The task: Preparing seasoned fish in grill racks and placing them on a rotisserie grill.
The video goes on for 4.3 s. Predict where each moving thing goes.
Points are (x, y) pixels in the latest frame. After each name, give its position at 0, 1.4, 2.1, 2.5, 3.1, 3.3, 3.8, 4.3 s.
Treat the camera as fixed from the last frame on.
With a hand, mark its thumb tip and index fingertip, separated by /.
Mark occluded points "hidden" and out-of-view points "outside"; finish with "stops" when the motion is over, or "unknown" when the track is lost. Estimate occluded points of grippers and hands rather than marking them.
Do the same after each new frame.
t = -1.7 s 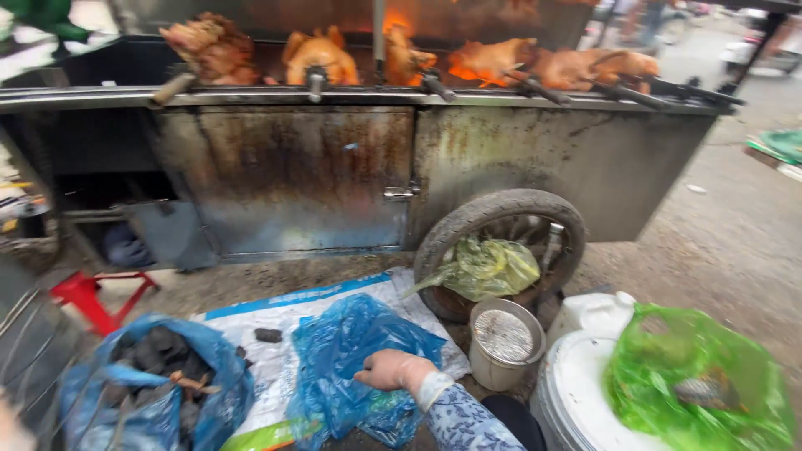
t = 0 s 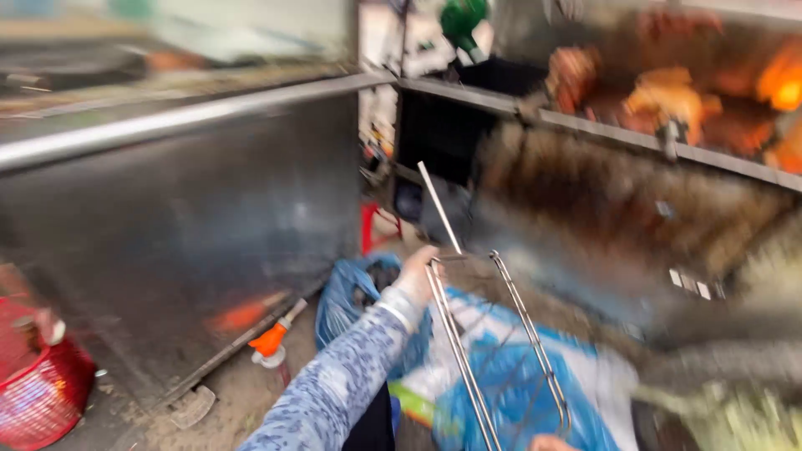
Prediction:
wire grill rack with spit rod: (495, 351) (522, 420) (492, 401) (501, 387) (532, 384) (488, 424) stops
flat blue plastic bag: (520, 398) (502, 404) (480, 428) (465, 450) stops
left hand: (433, 243)/(436, 253) (419, 369)/(412, 369) (376, 427)/(363, 427) (370, 425)/(360, 417) (438, 376)/(435, 364) (499, 347)/(496, 337) outside outside
right hand: (541, 446)/(535, 445) outside (470, 443)/(472, 442) (488, 412)/(493, 407) (573, 364)/(582, 359) outside outside outside

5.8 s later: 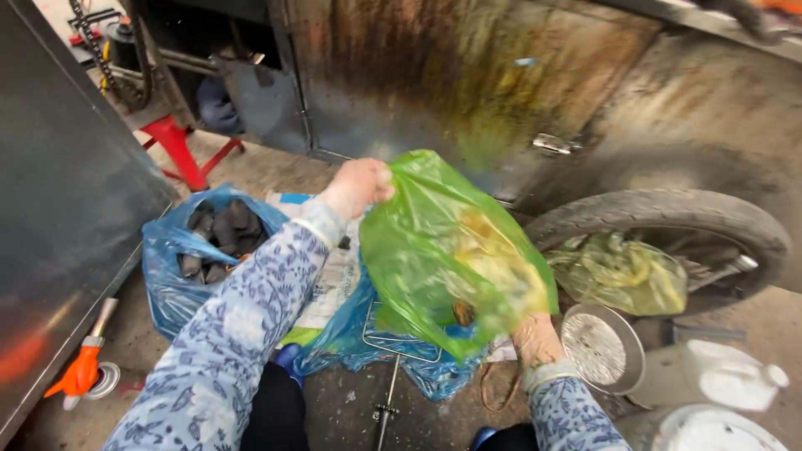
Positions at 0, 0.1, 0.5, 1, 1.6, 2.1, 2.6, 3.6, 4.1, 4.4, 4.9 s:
seasoned whole fish: (495, 276) (462, 277) (428, 281) (428, 284) (402, 248) (402, 243) (412, 240) (415, 242) (412, 239) (412, 239) (412, 247)
bright green plastic bag: (451, 251) (415, 244) (348, 206) (329, 190) stops
left hand: (391, 178)/(388, 184) (368, 179)/(353, 180) (301, 157)/(300, 167) (375, 235)/(363, 232) (397, 249)/(394, 250) (403, 255)/(391, 251) (402, 262)/(399, 261) (404, 268)/(397, 272) stops
right hand: (496, 273)/(497, 256) (487, 266)/(479, 254) (465, 289)/(451, 280) (443, 288)/(438, 290) (412, 276)/(415, 267) (402, 243)/(411, 228) (401, 236)/(407, 225) (398, 236)/(404, 224) (395, 233)/(401, 221) (395, 232)/(400, 220) (423, 223)/(427, 220)

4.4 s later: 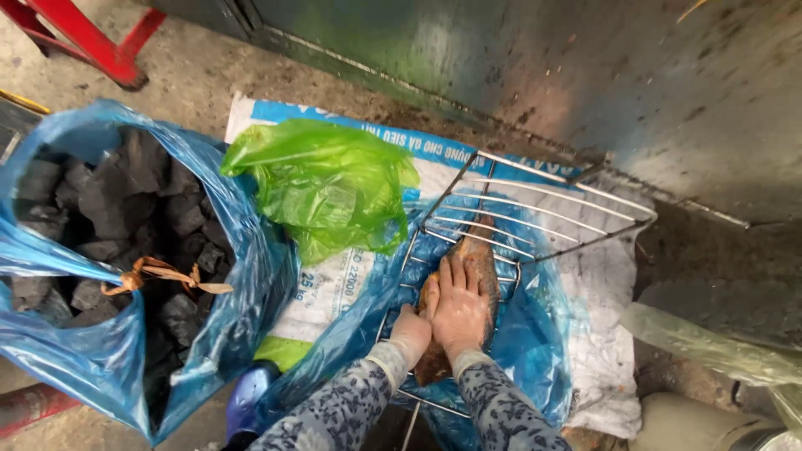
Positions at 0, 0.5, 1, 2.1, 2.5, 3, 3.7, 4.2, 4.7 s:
seasoned whole fish: (459, 298) (455, 306) (450, 306) (449, 306) (448, 304) (466, 293) (459, 293) (454, 304) (443, 310)
left hand: (426, 310)/(413, 307) (421, 312)/(413, 310) (425, 318)/(410, 313) (408, 342)/(375, 332) (453, 366)/(401, 339) (470, 344)/(413, 311) (464, 343)/(412, 308) (468, 332)/(438, 295) (446, 340)/(422, 286)
right hand: (431, 283)/(444, 257) (488, 276)/(491, 260) (448, 333)/(495, 299) (465, 316)/(477, 309) (466, 301)/(494, 303) (452, 270)/(474, 247) (449, 277)/(465, 250) (472, 273)/(455, 277) (479, 310)/(450, 302)

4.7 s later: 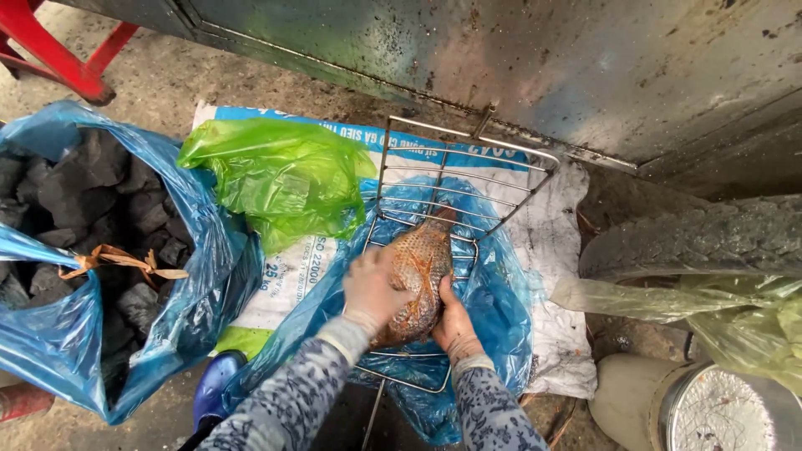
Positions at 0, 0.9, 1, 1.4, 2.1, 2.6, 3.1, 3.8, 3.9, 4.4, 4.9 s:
wire grill rack with spit rod: (414, 291) (414, 291) (400, 298) (411, 303) (413, 299) (418, 287) (415, 292) (407, 290) (419, 294) (429, 311) (417, 310)
seasoned whole fish: (415, 278) (409, 287) (412, 291) (411, 287) (413, 275) (413, 275) (413, 275) (413, 275) (413, 275) (421, 294) (422, 296)
flat blue plastic bag: (426, 306) (426, 306) (426, 306) (426, 306) (426, 306) (426, 306) (426, 306) (426, 306) (425, 302) (422, 340) (422, 340)
left hand: (418, 303)/(394, 257) (411, 311)/(364, 277) (409, 311)/(368, 283) (399, 311)/(369, 290) (384, 318)/(377, 278) (378, 299)/(376, 269) (373, 304)/(370, 276) (362, 335)/(385, 307) (369, 325)/(392, 303) (377, 357)/(405, 319) (357, 366)/(391, 323)
right hand: (448, 275)/(423, 272) (523, 199)/(529, 196) (527, 181)/(532, 174) (417, 332)/(431, 301) (373, 341)/(401, 291) (374, 332)/(397, 286) (370, 337)/(395, 291) (461, 388)/(460, 385) (429, 403)/(425, 406) (367, 341)/(400, 342) (375, 366)/(441, 358)

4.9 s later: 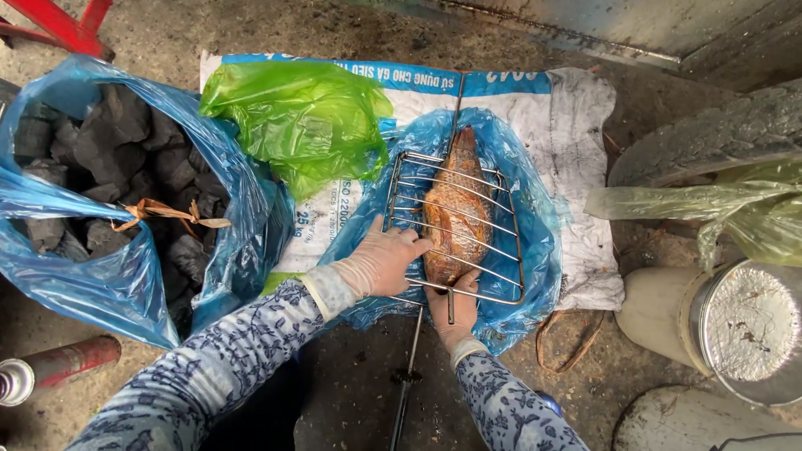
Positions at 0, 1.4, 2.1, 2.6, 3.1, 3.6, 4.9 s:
wire grill rack with spit rod: (454, 228) (435, 225) (434, 221) (423, 238) (429, 231) (413, 239) (426, 231)
seasoned whole fish: (456, 215) (435, 202) (439, 201) (426, 218) (424, 205) (417, 212) (432, 198)
left hand: (405, 283)/(428, 240) (416, 285)/(432, 245) (424, 255)/(434, 225) (440, 168)/(438, 157) (424, 291)/(418, 240) (414, 317)/(414, 265) (421, 309)/(418, 253)
right hand: (425, 287)/(487, 269) (428, 249)/(455, 230) (435, 255)/(450, 243) (421, 242)/(451, 231) (430, 252)/(450, 231) (424, 257)/(439, 229) (423, 247)/(443, 216)

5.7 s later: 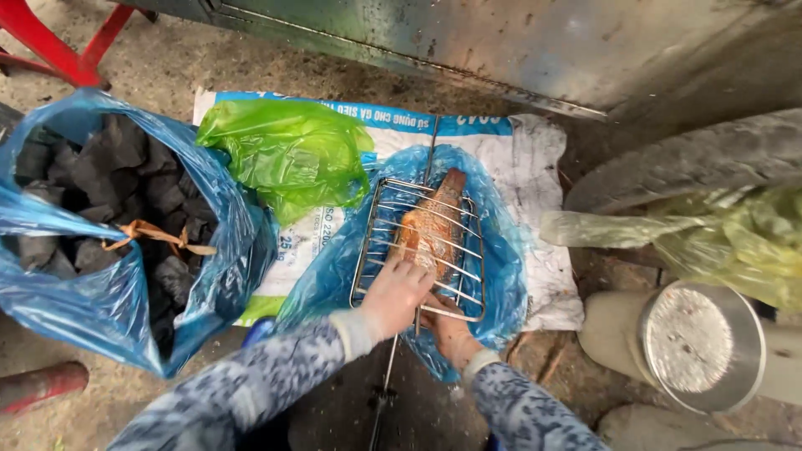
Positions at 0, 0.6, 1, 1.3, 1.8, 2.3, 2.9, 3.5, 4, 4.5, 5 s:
wire grill rack with spit rod: (421, 251) (427, 247) (428, 248) (427, 253) (418, 254) (419, 251) (422, 257) (422, 258) (415, 268) (414, 261) (424, 255)
seasoned whole fish: (430, 238) (429, 239) (422, 238) (441, 283) (410, 272) (415, 276) (424, 256) (427, 245) stops
left hand: (413, 297)/(429, 272) (420, 300)/(438, 294) (418, 305)/(427, 298) (419, 304)/(429, 300) (418, 308)/(426, 302) (412, 304)/(422, 301) (414, 317)/(420, 308) (411, 328)/(416, 320) (404, 340)/(398, 336) (409, 332)/(390, 342) (410, 328)/(395, 331)
right hand: (427, 294)/(423, 299) (426, 275)/(416, 265) (428, 286)/(431, 271) (452, 313)/(463, 290) (389, 314)/(401, 301) (434, 329)/(430, 326) (432, 306)/(439, 293) (435, 294)/(440, 273) (495, 327)/(493, 323) (407, 303)/(441, 273) (410, 300)/(442, 272)

